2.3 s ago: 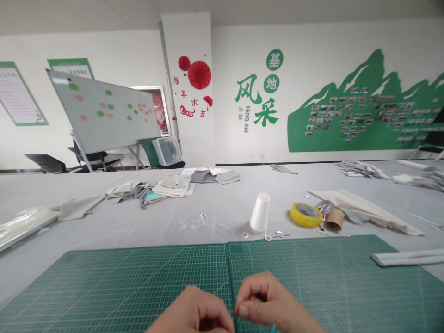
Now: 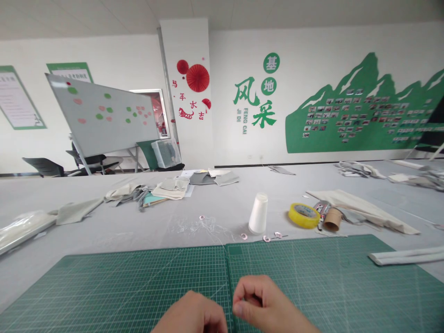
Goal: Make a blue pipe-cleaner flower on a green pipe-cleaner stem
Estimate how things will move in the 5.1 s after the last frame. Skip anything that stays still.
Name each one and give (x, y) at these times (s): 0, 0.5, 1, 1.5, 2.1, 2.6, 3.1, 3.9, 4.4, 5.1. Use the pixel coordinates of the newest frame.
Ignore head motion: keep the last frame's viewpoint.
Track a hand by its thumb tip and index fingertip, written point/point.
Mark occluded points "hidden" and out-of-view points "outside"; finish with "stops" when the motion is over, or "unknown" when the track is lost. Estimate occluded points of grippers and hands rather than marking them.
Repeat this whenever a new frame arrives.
blue pipe-cleaner flower with green stem: (244, 293) (236, 279) (234, 264) (248, 285) (231, 314) (239, 268) (238, 264) (265, 323) (232, 320) (242, 272)
right hand: (236, 309)/(241, 318) (240, 303)/(238, 315) (237, 295)/(234, 309) (231, 293)/(238, 305) (239, 303)/(241, 315) (241, 295)/(237, 312) (244, 292)/(239, 307) (236, 307)/(245, 320) (236, 308)/(238, 319) (237, 297)/(234, 313)

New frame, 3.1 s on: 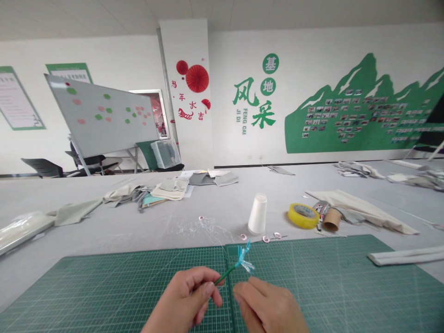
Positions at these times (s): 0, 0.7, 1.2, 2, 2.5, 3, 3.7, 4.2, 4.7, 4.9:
blue pipe-cleaner flower with green stem: (237, 265) (264, 325) (231, 322) (241, 273) (256, 310) (250, 293) (242, 272) (244, 277) (246, 282) (247, 284)
left hand: (219, 284)/(222, 285) (225, 327)/(227, 325) (209, 327)/(223, 331) (216, 285)/(216, 287) (221, 314)/(223, 313) (204, 332)/outside (222, 284)/(217, 288) unknown
right hand: (243, 293)/(238, 309) (235, 309)/(244, 321) (235, 309)/(237, 320) (236, 298)/(233, 314) (235, 295)/(237, 308) (238, 310)/(235, 321) (236, 300)/(238, 317) (235, 319)/(240, 330) (242, 318)/(242, 330) (245, 308)/(242, 323)

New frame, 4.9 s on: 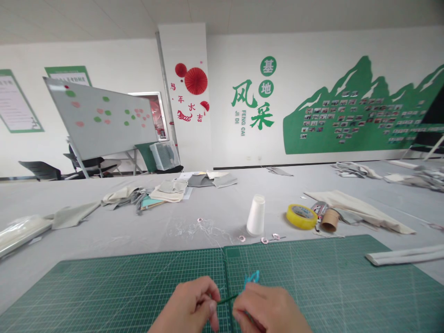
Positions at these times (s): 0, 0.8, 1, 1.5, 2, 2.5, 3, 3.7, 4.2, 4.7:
blue pipe-cleaner flower with green stem: (244, 286) (244, 281) (246, 278) (260, 296) (248, 293) (238, 290) (237, 267) (254, 319) (243, 308) (233, 298)
left hand: (210, 311)/(219, 310) (223, 302)/(215, 297) (226, 306)/(218, 298) (234, 306)/(233, 310) outside (217, 297)/(224, 308) (211, 280)/(217, 284) (222, 314)/(225, 326) unknown
right hand: (242, 310)/(239, 325) (237, 298)/(241, 319) (233, 299)/(240, 319) (237, 307)/(242, 319) (241, 316)/(249, 326) (244, 301)/(242, 314) (233, 299)/(227, 312) (235, 305)/(240, 315) (237, 305)/(240, 319) (240, 307)/(239, 326)

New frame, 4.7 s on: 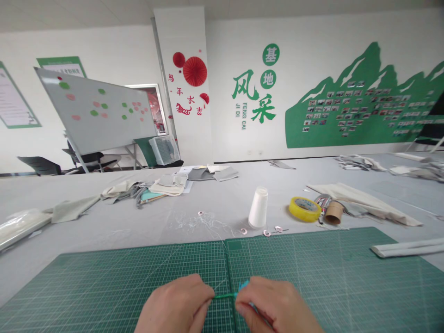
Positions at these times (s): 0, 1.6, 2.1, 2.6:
right hand: (243, 302)/(242, 321) (235, 312)/(242, 325) (236, 313)/(238, 329) (240, 316)/outside

